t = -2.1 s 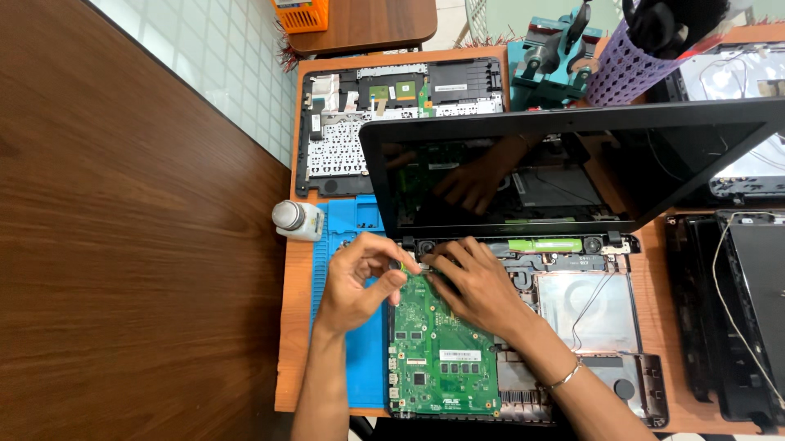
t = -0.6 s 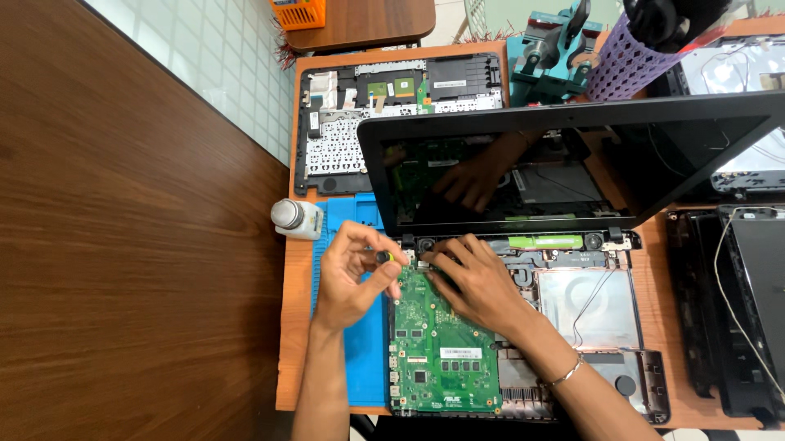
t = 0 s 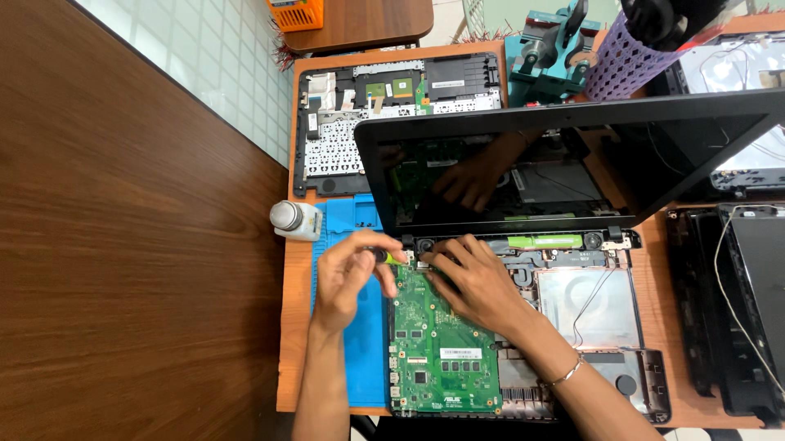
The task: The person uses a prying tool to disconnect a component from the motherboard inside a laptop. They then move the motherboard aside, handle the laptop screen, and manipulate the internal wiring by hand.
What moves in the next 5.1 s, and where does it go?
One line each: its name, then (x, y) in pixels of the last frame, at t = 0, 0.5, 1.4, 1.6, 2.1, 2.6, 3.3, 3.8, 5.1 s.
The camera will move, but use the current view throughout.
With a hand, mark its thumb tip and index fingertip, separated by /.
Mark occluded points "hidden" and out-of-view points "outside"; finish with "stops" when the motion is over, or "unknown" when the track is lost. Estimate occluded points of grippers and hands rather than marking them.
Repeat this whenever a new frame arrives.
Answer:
lime-green screwdriver with black cap: (390, 258) (388, 263) (394, 262) (392, 264) (394, 263) (391, 261) (382, 255) (343, 229) (328, 225)
left hand: (373, 256)/(392, 249) (376, 260)/(390, 253) (385, 264)/(395, 260) (396, 272)/(384, 259) (386, 265)/(388, 260) (377, 255)/(396, 259) (368, 255)/(374, 247) (329, 224)/(340, 221) (296, 222)/(328, 220)
right hand: (429, 279)/(427, 260) (431, 280)/(427, 262) (431, 279)/(429, 261) (430, 279)/(428, 261) (430, 279)/(428, 260) (430, 279)/(428, 261) (429, 279)/(426, 260) (421, 283)/(417, 261) (372, 274)/(376, 223)

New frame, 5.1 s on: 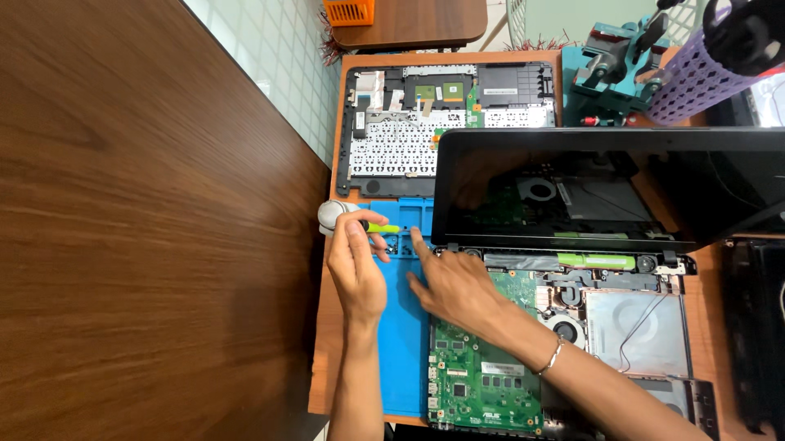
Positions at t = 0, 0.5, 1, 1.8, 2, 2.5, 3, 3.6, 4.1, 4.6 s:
lime-green screwdriver with black cap: (381, 228) (372, 232) (385, 246) (434, 257) (435, 256) (451, 261) (455, 257) (460, 266) (453, 253) (454, 256)
left hand: (351, 223)/(381, 222) (341, 225)/(370, 222) (349, 235)/(380, 237) (406, 244)/(430, 248) (411, 244)/(433, 249) (442, 254)/(447, 249) (446, 249)/(459, 234) (457, 267)/(458, 261) (449, 250)/(460, 230) (457, 251)/(454, 236)
right hand: (413, 280)/(420, 228) (416, 284)/(424, 235) (469, 295)/(470, 281) (476, 293)/(480, 273) stops

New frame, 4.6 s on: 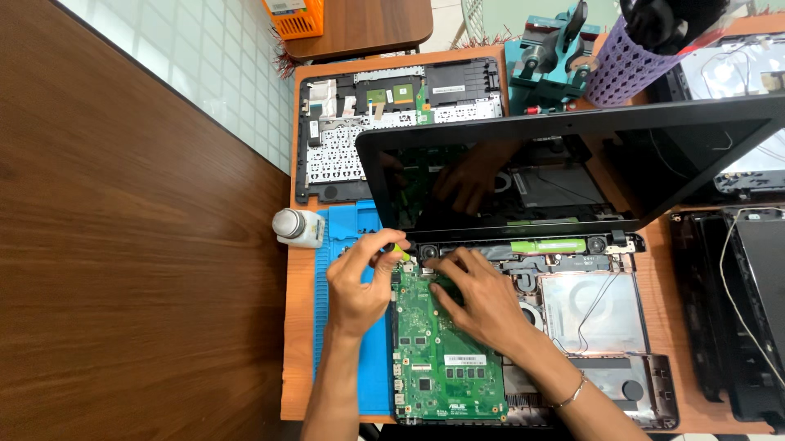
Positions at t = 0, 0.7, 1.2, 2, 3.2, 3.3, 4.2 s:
lime-green screwdriver with black cap: (400, 252) (404, 257) (399, 261) (399, 256) (403, 253) (404, 253) (391, 270)
left hand: (404, 248)/(398, 233) (402, 250)/(408, 232) (398, 265)/(397, 255) (386, 255)/(397, 245) (390, 255)/(403, 238) (391, 256)/(402, 242) (413, 272)/(382, 267)

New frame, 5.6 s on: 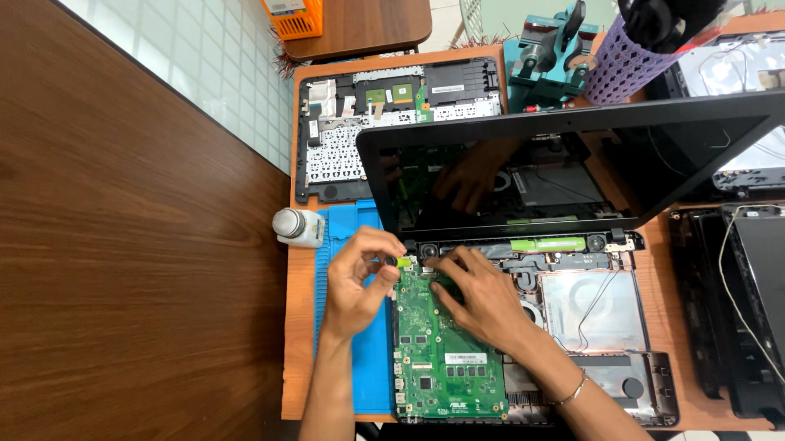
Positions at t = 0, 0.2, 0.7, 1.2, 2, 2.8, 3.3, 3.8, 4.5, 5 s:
left hand: (396, 267)/(395, 253) (408, 273)/(390, 257) (407, 280)/(398, 262) (388, 258)/(410, 257) (398, 269)/(395, 260) (384, 265)/(394, 246) (399, 267)/(385, 260) (401, 273)/(398, 260) (387, 270)/(405, 259) (413, 282)/(389, 270)

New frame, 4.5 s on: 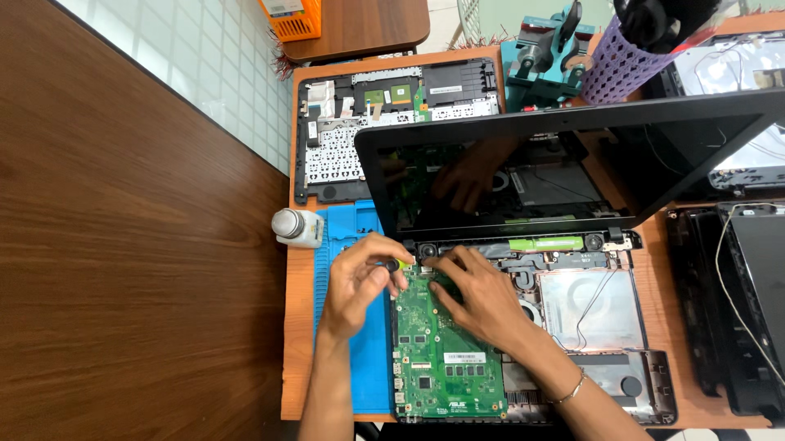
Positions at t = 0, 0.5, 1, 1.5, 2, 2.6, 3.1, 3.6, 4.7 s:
lime-green screwdriver with black cap: (399, 265) (396, 272) (395, 267) (384, 271) (390, 270) (387, 264) (393, 266) (387, 263) (399, 257)
left hand: (385, 270)/(403, 260) (410, 282)/(387, 271) (391, 273)/(401, 262) (370, 277)/(392, 265) (382, 273)/(398, 267) (389, 281)/(406, 264) (390, 273)/(412, 263) (372, 255)/(403, 264) (404, 261)/(397, 250)

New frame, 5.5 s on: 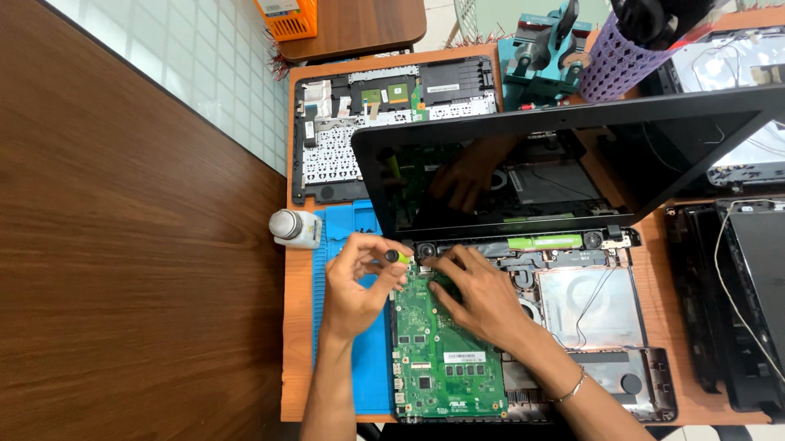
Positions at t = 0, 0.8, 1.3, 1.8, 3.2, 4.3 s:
lime-green screwdriver with black cap: (400, 257) (391, 257) (391, 270) (386, 270) (392, 267) (394, 261)
left hand: (403, 261)/(390, 251) (386, 266)/(404, 252) (412, 277)/(386, 269) (405, 276)/(381, 267) (408, 276)/(403, 256) (382, 258)/(403, 252)

